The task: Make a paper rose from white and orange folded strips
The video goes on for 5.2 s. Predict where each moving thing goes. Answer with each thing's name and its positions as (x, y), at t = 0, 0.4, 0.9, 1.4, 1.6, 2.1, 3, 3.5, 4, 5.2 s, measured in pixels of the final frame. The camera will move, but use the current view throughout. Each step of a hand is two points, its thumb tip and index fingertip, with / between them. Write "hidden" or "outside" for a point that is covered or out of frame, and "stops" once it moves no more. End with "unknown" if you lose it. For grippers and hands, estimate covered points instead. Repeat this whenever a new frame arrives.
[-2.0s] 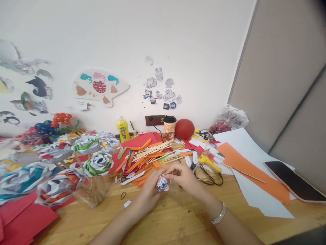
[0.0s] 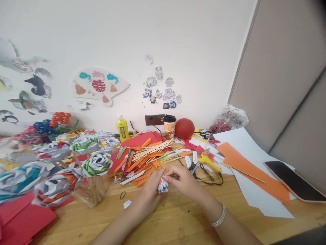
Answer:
white and orange paper rose: (163, 185) (162, 183) (162, 181) (162, 183) (161, 184) (163, 186) (163, 182) (160, 184) (161, 187) (159, 180)
wooden skewer: (185, 178) (185, 175) (196, 181) (191, 176) (193, 175) (193, 177) (192, 181) (191, 185) (193, 181) (191, 180)
left hand: (160, 190)/(167, 170) (161, 188)/(161, 168) (161, 189)/(163, 170) (163, 189)/(164, 172) (163, 188)/(165, 176) (163, 191)/(167, 178) (162, 188)/(166, 172) (160, 190)/(160, 172) (164, 190)/(164, 178) (158, 187)/(160, 169)
right hand: (166, 177)/(167, 181) (166, 174)/(168, 177) (167, 174)/(167, 179) (168, 176)/(164, 175) (166, 177)/(164, 179) (167, 179)/(163, 179) (167, 172)/(166, 176) (164, 175)/(164, 179) (166, 177)/(165, 181) (168, 172)/(166, 176)

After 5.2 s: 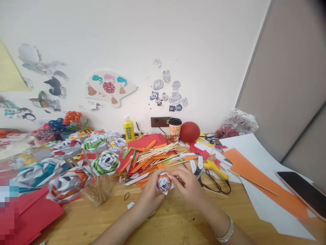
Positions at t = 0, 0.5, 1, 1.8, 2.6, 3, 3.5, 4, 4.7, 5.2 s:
white and orange paper rose: (164, 183) (169, 189) stops
wooden skewer: (198, 186) (194, 178) (199, 182) (201, 181) (201, 180) (202, 182) (199, 181) (199, 185) (195, 188) (196, 178)
left hand: (162, 190)/(165, 172) (168, 194)/(171, 172) (168, 195)/(173, 173) (167, 196)/(172, 174) (167, 196)/(171, 171) (166, 196)/(170, 170) (169, 195)/(170, 170) (170, 197)/(171, 170) (169, 196)/(170, 171) (173, 198)/(172, 181)

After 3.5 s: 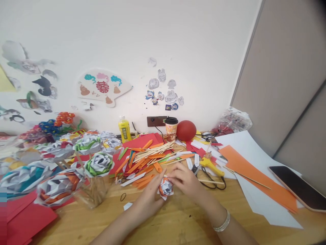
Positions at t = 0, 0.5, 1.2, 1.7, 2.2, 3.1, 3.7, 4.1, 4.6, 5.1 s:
wooden skewer: (194, 179) (194, 182) (191, 185) (191, 176) (192, 176) (192, 181) stops
left hand: (166, 194)/(167, 169) (166, 195)/(167, 169) (166, 195)/(166, 170) (169, 197)/(168, 180) (157, 177)/(165, 168) (159, 178)/(167, 173) (160, 179)/(166, 174) stops

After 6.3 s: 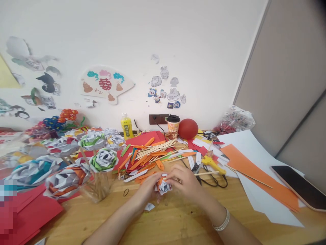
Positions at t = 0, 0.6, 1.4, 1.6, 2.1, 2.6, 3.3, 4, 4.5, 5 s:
right hand: (167, 181)/(167, 182) (166, 184)/(169, 181) (169, 183)/(167, 183) (168, 182)/(170, 184) (169, 179)/(168, 181) (169, 179)/(170, 181) (169, 179)/(169, 180) (170, 176)/(168, 176) (174, 176)/(167, 172) (172, 175)/(169, 174)

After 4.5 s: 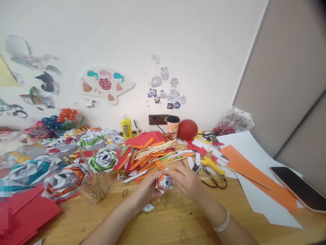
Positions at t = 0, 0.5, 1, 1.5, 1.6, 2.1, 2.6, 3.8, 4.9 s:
white and orange paper rose: (165, 182) (162, 185) (162, 193) (162, 192) (162, 192) (163, 193) (162, 194) (163, 192) (162, 191)
left hand: (164, 173)/(169, 176) (163, 171)/(167, 182) (165, 177)/(167, 189) (165, 180)/(172, 187) (165, 182)/(170, 189) (165, 184)/(166, 192) (164, 181)/(167, 191) (163, 177)/(165, 189) (163, 175)/(165, 188)
right hand: (173, 177)/(166, 173) (172, 176)/(169, 175) (167, 184)/(167, 186) (167, 186)/(165, 187) (166, 186)/(166, 187) (167, 186)/(166, 186) (168, 187)/(167, 187) (166, 184)/(164, 181) (166, 183)/(165, 181)

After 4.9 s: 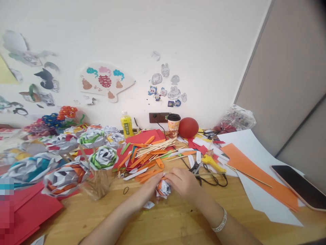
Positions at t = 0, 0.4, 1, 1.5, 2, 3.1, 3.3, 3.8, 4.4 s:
white and orange paper rose: (163, 189) (163, 188) (164, 189) (164, 189) (164, 189) (165, 188) (164, 187) (162, 180) (161, 187)
right hand: (167, 181)/(165, 178) (169, 177)/(169, 175) (168, 179)/(168, 175) (168, 180)/(169, 176) (167, 180)/(167, 180) (168, 180)/(169, 181) (168, 180)/(168, 180) (175, 171)/(172, 171) (167, 182)/(167, 181)

